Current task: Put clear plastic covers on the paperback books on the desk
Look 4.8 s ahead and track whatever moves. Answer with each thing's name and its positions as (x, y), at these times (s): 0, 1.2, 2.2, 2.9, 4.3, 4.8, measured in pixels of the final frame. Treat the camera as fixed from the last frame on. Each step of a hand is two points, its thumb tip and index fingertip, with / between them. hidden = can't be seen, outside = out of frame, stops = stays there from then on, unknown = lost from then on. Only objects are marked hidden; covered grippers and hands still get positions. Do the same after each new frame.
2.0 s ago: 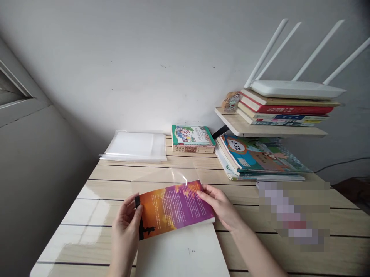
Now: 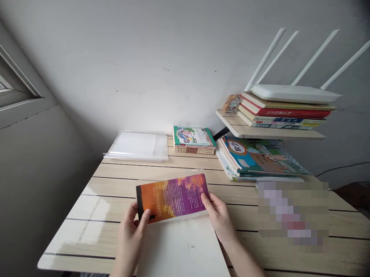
orange and purple Kite Runner paperback: (177, 229) (178, 227) (179, 230) (188, 252) (175, 189) (176, 188)
clear plastic book cover: (172, 189) (175, 190) (177, 194) (188, 248) (175, 189) (176, 188)
left hand: (151, 210)/(147, 203) (151, 209)/(147, 204) (152, 214)/(148, 199) (141, 245)/(154, 245) (205, 241)/(201, 208) (165, 175)/(157, 171)
right hand: (201, 195)/(195, 194) (202, 200)/(197, 198) (203, 204)/(202, 202) (220, 232)/(209, 237) (197, 177)/(186, 179) (194, 179)/(191, 176)

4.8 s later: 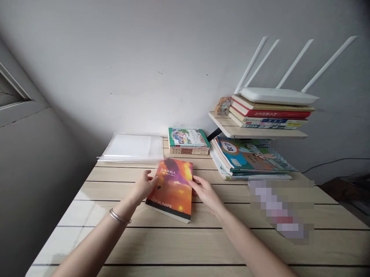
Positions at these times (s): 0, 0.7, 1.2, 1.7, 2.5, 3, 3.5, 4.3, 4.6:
orange and purple Kite Runner paperback: (172, 189) (187, 192) (181, 191) (181, 194) (179, 193) (181, 193) stops
clear plastic book cover: (172, 189) (188, 192) (181, 192) (181, 195) stops
left hand: (161, 176)/(153, 173) (172, 177)/(175, 181) (160, 178)/(168, 185) (191, 196)/(188, 181) (162, 179)/(158, 175) (173, 175)/(172, 181) unknown
right hand: (190, 179)/(187, 177) (205, 179)/(200, 173) (195, 178)/(191, 176) (197, 174)/(193, 168) (196, 178)/(193, 178) (195, 184)/(194, 181) (195, 189)/(191, 188) (192, 178)/(187, 168) (198, 184)/(195, 182)

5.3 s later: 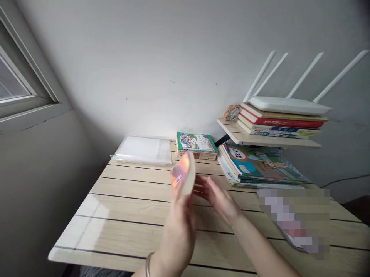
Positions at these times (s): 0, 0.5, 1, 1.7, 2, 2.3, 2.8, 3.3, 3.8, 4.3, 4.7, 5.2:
orange and purple Kite Runner paperback: (183, 178) (158, 208) (167, 212) (169, 212) (169, 216) (172, 218) (187, 224) (187, 224) (186, 225) (186, 223) (187, 218) (187, 220)
clear plastic book cover: (191, 192) (199, 204) (203, 200) (202, 200) (202, 200) (197, 191) (178, 178) (179, 173) (182, 171) stops
left hand: (184, 210)/(187, 196) (136, 236)/(135, 227) unknown
right hand: (206, 177)/(192, 178) (169, 232)/(161, 216) (213, 184)/(214, 181) (201, 183)/(204, 185) (200, 192)/(205, 182) (204, 183)/(205, 180) (177, 162)/(177, 164) (194, 194)/(186, 187) (214, 259)/(195, 224) (216, 225)/(202, 220) (209, 183)/(209, 187) (203, 187)/(199, 186)

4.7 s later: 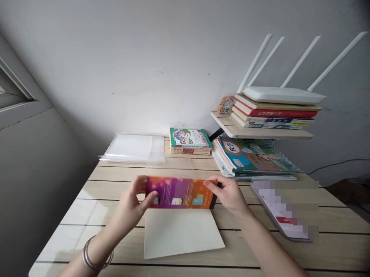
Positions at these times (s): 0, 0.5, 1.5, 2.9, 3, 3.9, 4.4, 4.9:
left hand: (154, 193)/(151, 184) (138, 182)/(137, 177) (160, 174)/(160, 171) (151, 172)/(154, 165) (154, 177)/(153, 165) (152, 176)/(144, 175) (155, 180)/(155, 183) (153, 180)/(143, 177)
right hand: (203, 182)/(202, 185) (196, 186)/(193, 184) (181, 184)/(184, 186) (190, 175)/(196, 166) (191, 174)/(196, 166) (187, 177)/(201, 166) (189, 177)/(201, 165) (189, 181)/(201, 169)

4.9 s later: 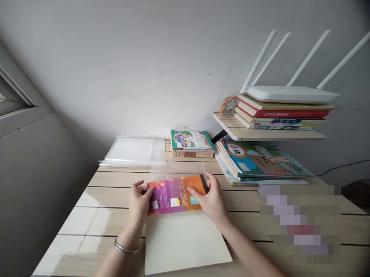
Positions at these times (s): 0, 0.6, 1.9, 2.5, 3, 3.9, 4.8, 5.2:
clear plastic book cover: (177, 173) (179, 175) (179, 176) (179, 177) (178, 175) (178, 181) (172, 177) (171, 176)
left hand: (154, 185)/(144, 182) (155, 187)/(150, 181) (155, 186)/(151, 188) (157, 187)/(152, 186) (153, 187)/(149, 187) (151, 180)/(153, 184) (148, 184)/(148, 189) (154, 188)/(148, 183)
right hand: (191, 186)/(204, 173) (197, 191)/(207, 175) (198, 193)/(206, 173) (197, 195)/(197, 179) (144, 230)/(142, 204) (140, 225)/(147, 214) (146, 216)/(149, 197) (155, 213)/(153, 197)

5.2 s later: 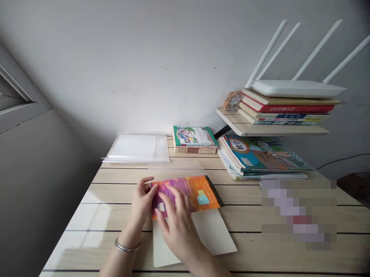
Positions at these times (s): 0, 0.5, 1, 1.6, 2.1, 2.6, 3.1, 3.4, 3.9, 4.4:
left hand: (161, 184)/(153, 179) (159, 182)/(153, 178) (167, 189)/(152, 174) (164, 183)/(154, 176) (163, 185)/(154, 176) (164, 185)/(154, 180) (164, 182)/(155, 176) (160, 187)/(153, 192) (161, 184)/(159, 192) (160, 186)/(161, 193)
right hand: (163, 208)/(160, 193) (204, 182)/(202, 180) (201, 178)/(203, 179) (207, 182)/(209, 181) (203, 182)/(212, 192) (204, 179)/(207, 185) (206, 179)/(210, 186) (207, 182)/(212, 192) stops

